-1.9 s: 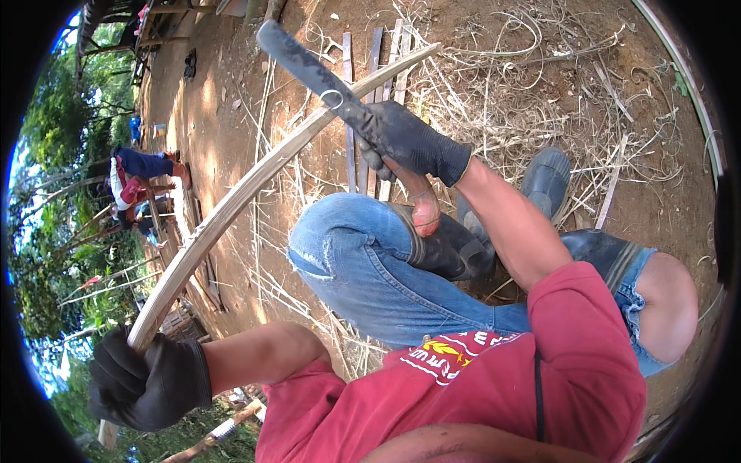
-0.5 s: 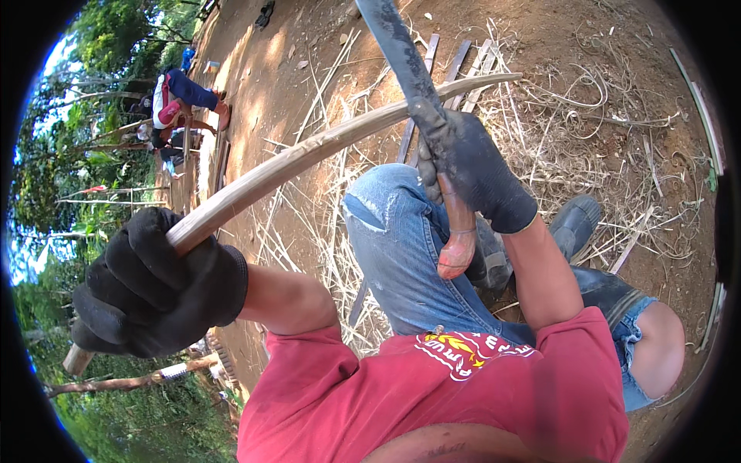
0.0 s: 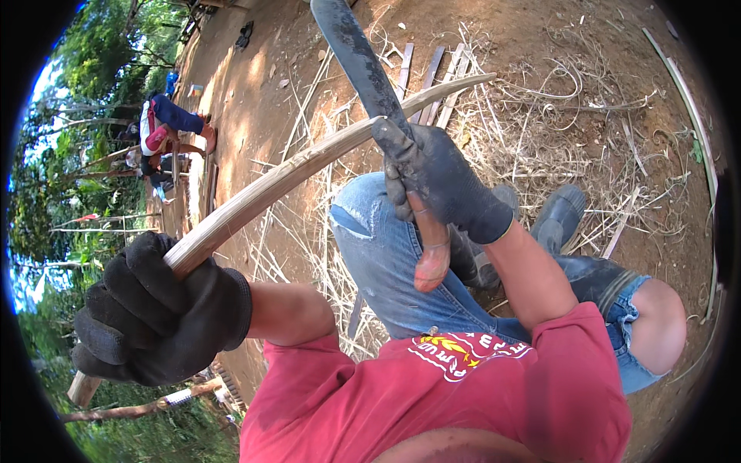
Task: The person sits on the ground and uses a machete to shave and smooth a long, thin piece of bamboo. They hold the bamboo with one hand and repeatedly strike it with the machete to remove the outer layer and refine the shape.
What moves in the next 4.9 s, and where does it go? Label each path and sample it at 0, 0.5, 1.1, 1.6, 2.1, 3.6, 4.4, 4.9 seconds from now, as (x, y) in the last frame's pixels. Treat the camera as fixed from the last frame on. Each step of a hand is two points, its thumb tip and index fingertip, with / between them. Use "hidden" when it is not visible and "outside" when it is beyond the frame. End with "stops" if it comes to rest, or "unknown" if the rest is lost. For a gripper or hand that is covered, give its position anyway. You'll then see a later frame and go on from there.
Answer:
machete with reddish wooden handle: (388, 110) (366, 119) (307, 165) (533, 65) (552, 92) (614, 105) (319, 160) (374, 117)
long thin bamboo strip: (295, 169) (293, 172) (253, 241) (295, 202) (404, 218) (401, 179) (353, 141) (345, 137)
left hand: (87, 332)/(127, 335) (84, 332)/(132, 343) (113, 367)/(142, 372) (107, 373)/(168, 361) (279, 461)/(286, 454) (248, 417)/(242, 425) (148, 387)/(157, 349) (137, 370)/(155, 340)
right hand: (382, 129)/(394, 167) (361, 141)/(377, 192) (300, 211)/(338, 244) (541, 60)/(489, 63) (578, 71)/(539, 69) (618, 93)/(605, 88) (344, 196)/(343, 127) (396, 143)/(395, 110)

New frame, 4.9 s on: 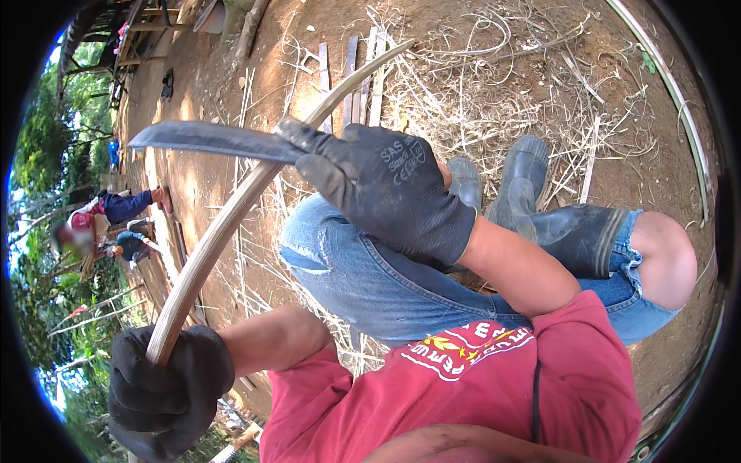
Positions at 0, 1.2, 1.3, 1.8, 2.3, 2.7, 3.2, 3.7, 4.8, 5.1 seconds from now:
machete with reddish wooden handle: (276, 148) (288, 133) (286, 137) (406, 79) (247, 171) (349, 90) (310, 101) (404, 71) (407, 74) (410, 64)
long thin bamboo strip: (257, 179) (270, 176) (268, 176) (267, 186) (263, 166) (268, 168) (258, 158) (270, 142) (281, 124) (279, 125)
left hand: outside/(157, 446) outside/(174, 453) outside/(170, 447) (169, 459)/(178, 439) (150, 451)/(151, 429) (150, 444)/(149, 419) (128, 406)/(125, 369) (125, 405)/(118, 372) (109, 384)/(113, 361) (99, 382)/(105, 355)
right hand: (307, 169)/(298, 130) (315, 157)/(310, 124) (315, 155)/(312, 123) (421, 79)/(422, 86) (286, 192)/(275, 150) (367, 102)/(373, 95) (327, 116)/(328, 104) (412, 75)/(416, 71) (416, 75)/(421, 83) (418, 69)/(422, 79)

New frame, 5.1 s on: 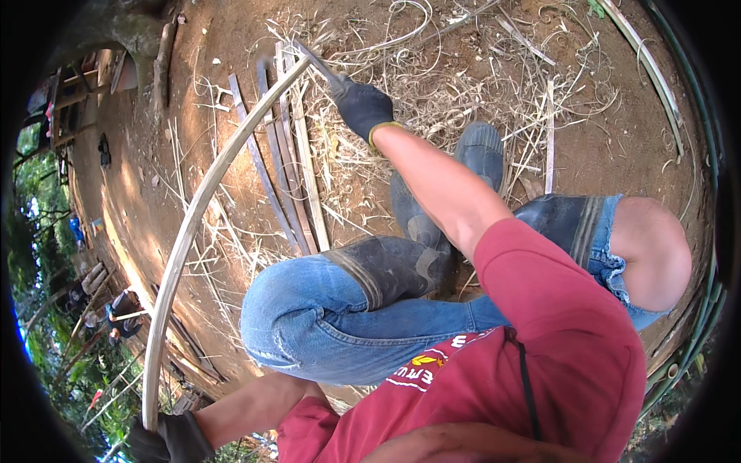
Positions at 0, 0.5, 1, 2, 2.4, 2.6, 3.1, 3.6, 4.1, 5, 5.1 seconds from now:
machete with reddish wooden handle: (328, 74) (336, 77) (319, 79) (315, 79) (301, 88) (308, 89) (306, 74) (313, 79) (328, 73) (319, 79) (338, 65)
long thin bamboo strip: (205, 193) (209, 185) (214, 192) (208, 193) (205, 194) (209, 192) (202, 188) (203, 178) (209, 178) (204, 188) (205, 187)
left hand: outside outside outside outside outside outside outside outside outside/(128, 462) outside outside
right hand: (336, 79)/(345, 85) (342, 83)/(350, 85) (325, 87)/(333, 84) (321, 90)/(329, 89) (312, 100)/(320, 98) (319, 98)/(322, 89) (313, 85)/(324, 86) (319, 88)/(329, 85) (333, 78)/(341, 77) (335, 86)/(343, 89) (339, 76)/(346, 76)

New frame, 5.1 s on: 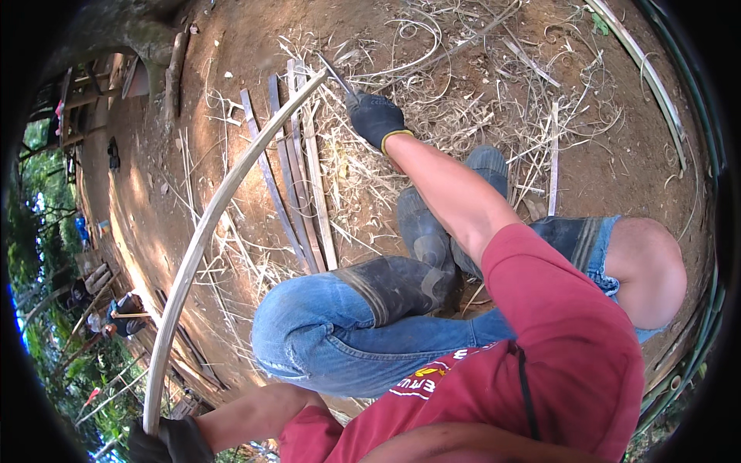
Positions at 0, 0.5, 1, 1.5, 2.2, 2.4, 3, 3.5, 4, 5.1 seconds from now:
machete with reddish wooden handle: (347, 88) (390, 93) (368, 91) (388, 114) stops
long thin bamboo strip: (218, 204) (224, 254) (235, 284) (240, 311) (203, 266) (194, 278) (134, 332) (56, 213) (55, 187) (64, 171)
right hand: (348, 97)/(355, 96) (402, 84)/(410, 87) (361, 68)/(371, 49) (245, 147)/(239, 150) (241, 376)/(187, 340) (236, 276)/(206, 238) (233, 202)/(234, 183) (166, 224)/(173, 192) (214, 231)/(192, 226) (223, 241)/(200, 238)

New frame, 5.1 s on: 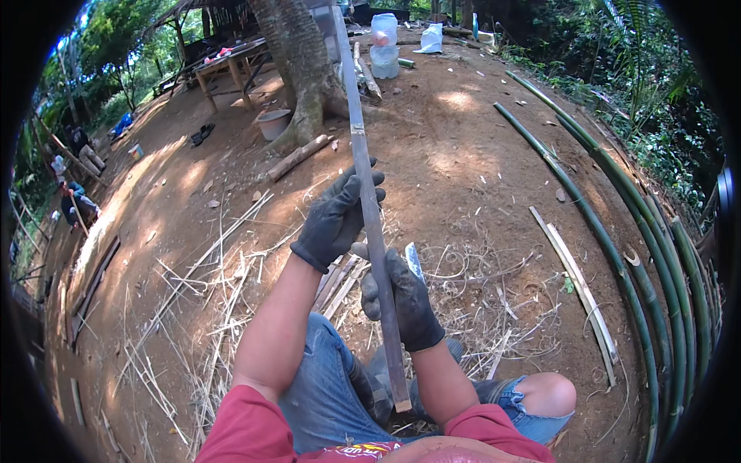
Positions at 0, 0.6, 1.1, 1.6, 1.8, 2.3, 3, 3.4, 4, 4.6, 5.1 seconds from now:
machete with reddish wooden handle: (418, 275) (418, 275) (418, 275) (418, 275) (418, 275) (418, 275) (421, 287) (422, 292) (449, 243) (430, 232) (393, 219)
long thin bamboo strip: (362, 162) (338, 226) (327, 190) (318, 155) (315, 152) (310, 147) (303, 171) (317, 187) (353, 185) (385, 203) (375, 219)
left hand: (352, 175)/(369, 159) (327, 167)/(328, 161) (323, 163)/(321, 148) (315, 162)/(331, 145) (306, 158)/(342, 146) (299, 158)/(347, 171) (259, 93)/(295, 94) (256, 113)/(281, 101) (308, 92)/(334, 101) (372, 88)/(391, 110) (327, 95)/(357, 115)
right hand: (397, 251)/(360, 246) (367, 268)/(345, 260) (351, 279)/(335, 266) (341, 286)/(336, 263) (334, 298)/(331, 275) (332, 311)/(336, 308) (412, 297)/(428, 283) (423, 310)/(432, 305) (437, 262)/(443, 257) (420, 243)/(427, 237) (388, 237)/(403, 231)

